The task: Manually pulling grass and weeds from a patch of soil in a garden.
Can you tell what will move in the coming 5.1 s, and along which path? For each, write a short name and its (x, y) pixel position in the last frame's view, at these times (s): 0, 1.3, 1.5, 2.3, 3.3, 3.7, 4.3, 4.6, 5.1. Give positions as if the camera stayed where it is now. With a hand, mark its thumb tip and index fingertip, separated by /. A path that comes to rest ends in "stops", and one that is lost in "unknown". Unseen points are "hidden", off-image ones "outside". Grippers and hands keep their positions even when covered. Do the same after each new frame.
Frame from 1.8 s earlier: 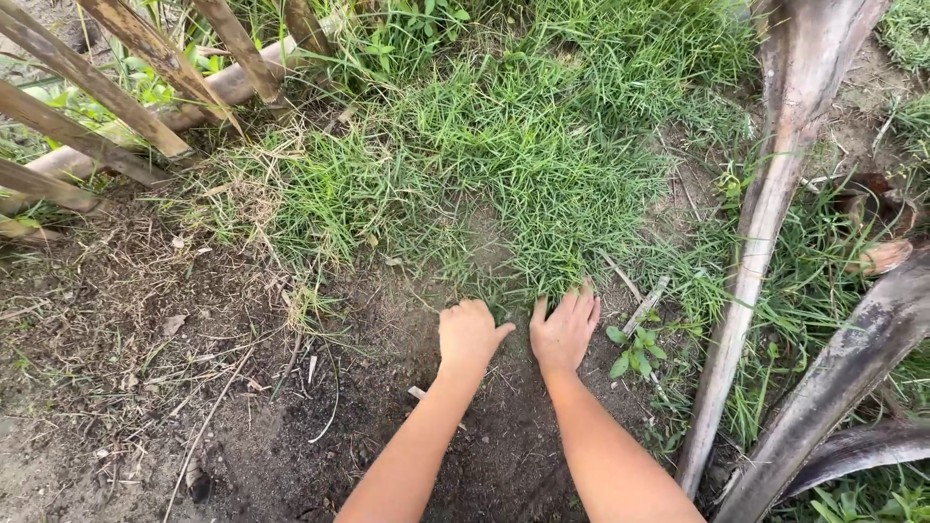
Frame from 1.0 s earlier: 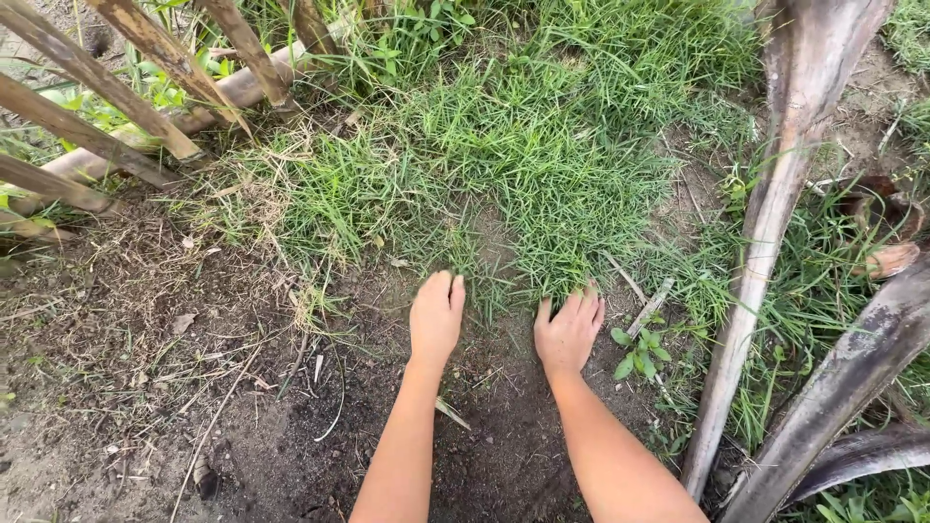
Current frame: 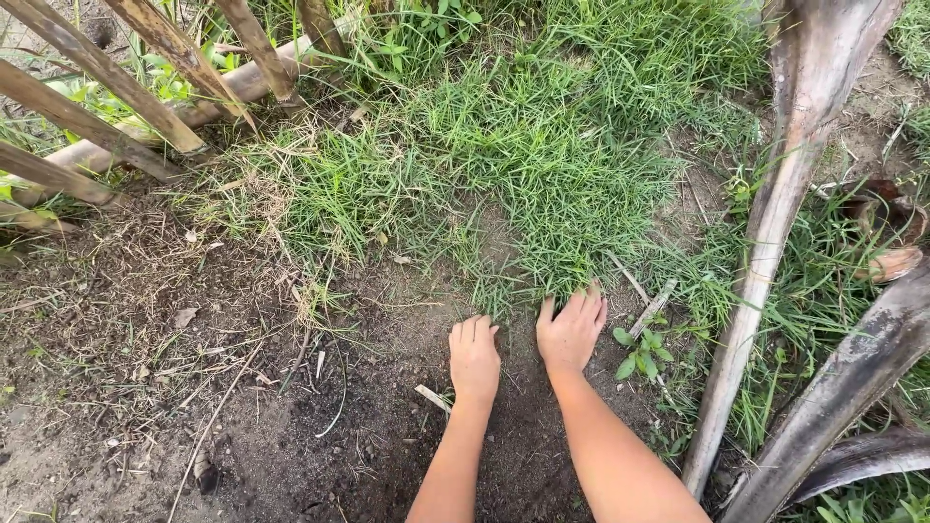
small tuft of green grass: (491, 295) (507, 276) (490, 262) (414, 207) hidden hidden hidden hidden hidden
left hand: (493, 327)/(486, 317) (492, 292)/(500, 277) (488, 273)/(483, 258) (431, 251)/(404, 201) (475, 248)/(472, 243) (494, 282)/(504, 264) (490, 274)/(495, 267) (479, 252)/(473, 251) (521, 318)/(508, 281)

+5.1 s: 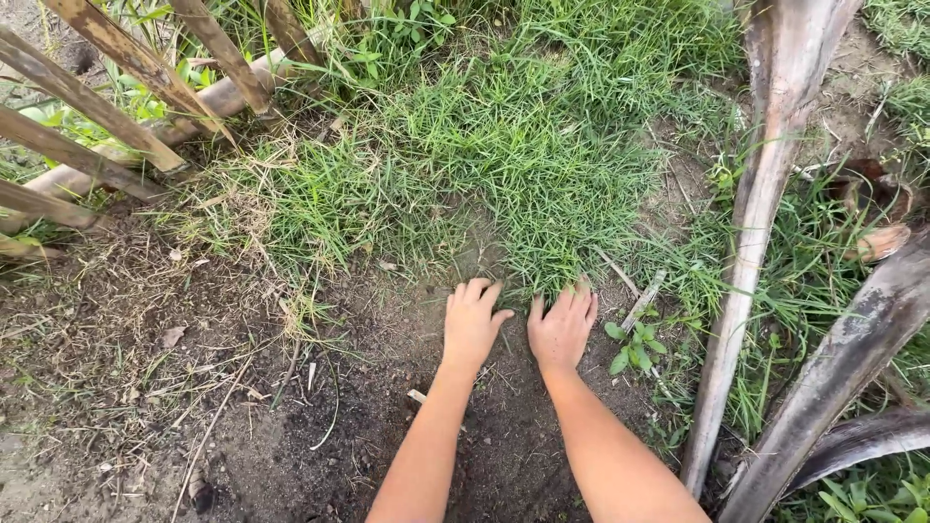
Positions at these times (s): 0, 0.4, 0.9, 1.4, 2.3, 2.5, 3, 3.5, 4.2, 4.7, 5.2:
thick clump of green grass: (552, 269) (552, 269) (552, 269) (552, 269) (552, 269) (552, 269) (552, 269) (552, 269) (552, 269) (545, 263) (539, 240)
left hand: (513, 317)/(499, 281) (507, 306)/(507, 292) (462, 277)/(458, 272) (491, 334)/(479, 302) (473, 305)/(464, 287) (469, 298)/(463, 293) (443, 283)/(438, 280) (495, 309)/(488, 289) (465, 280)/(463, 280) (442, 320)/(400, 293) (441, 316)/(398, 289)
right hand: (541, 294)/(568, 287) (541, 295)/(568, 286) (541, 297)/(566, 291) (539, 297)/(566, 288) (541, 298)/(568, 290) (540, 299)/(567, 291) (538, 301)/(566, 292) (540, 301)/(563, 294) (536, 303)/(565, 296) (514, 274)/(561, 267) (537, 223)/(522, 245)

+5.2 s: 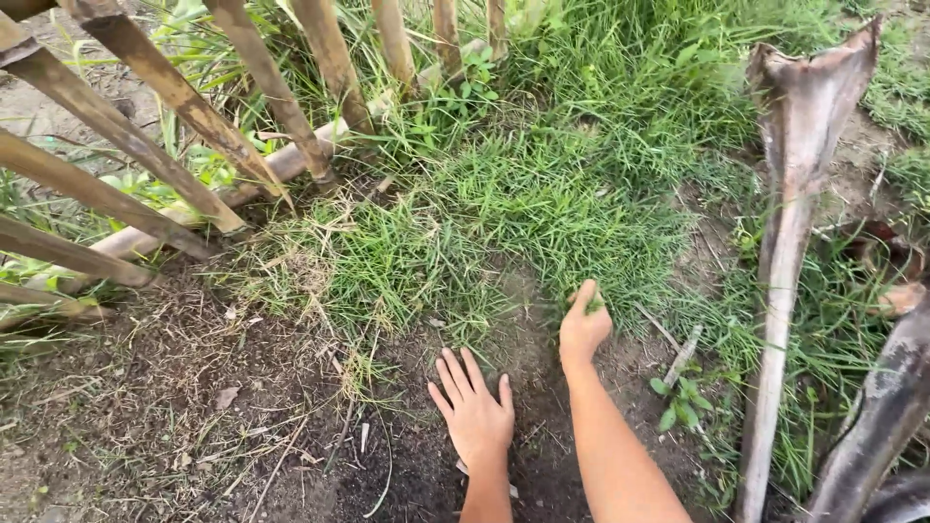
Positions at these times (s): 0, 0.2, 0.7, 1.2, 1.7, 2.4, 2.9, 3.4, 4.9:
thick clump of green grass: (584, 295) (596, 298) (597, 311) (553, 341) (427, 292) (450, 308) stops
right hand: (588, 280)/(571, 300) (605, 281)/(588, 303) (630, 294)/(612, 312) (597, 317)/(579, 336) (429, 301)/(441, 245) (538, 310)/(544, 302) (554, 296)/(542, 306) (493, 303)/(479, 312) (545, 333)/(558, 334)

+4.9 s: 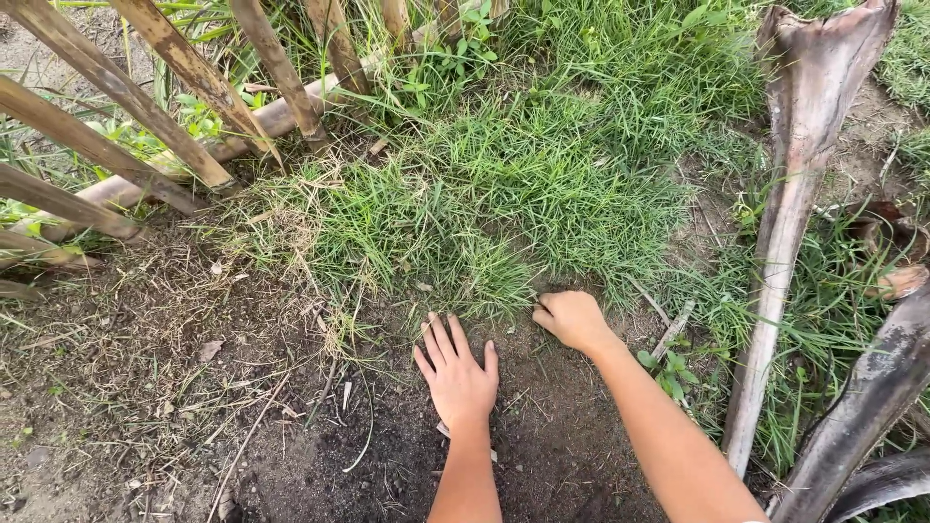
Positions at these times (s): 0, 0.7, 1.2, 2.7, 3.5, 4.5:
thick clump of green grass: (491, 276) (491, 276) (491, 276) (449, 253) (380, 246) (345, 284)
right hand: (536, 311)/(549, 313) (505, 307)/(514, 313) (530, 295)/(530, 311) (452, 273)/(458, 265) (442, 218)/(463, 189) (449, 296)/(442, 268)

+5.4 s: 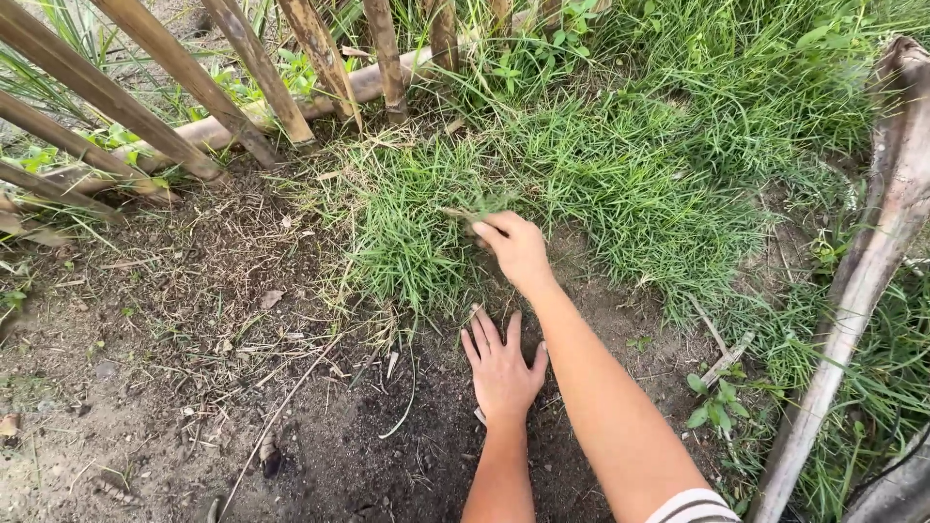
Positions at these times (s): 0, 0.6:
left hand: (541, 344)/(511, 311) (540, 345)/(491, 308)
right hand: (477, 228)/(475, 215) (519, 305)/(512, 290)

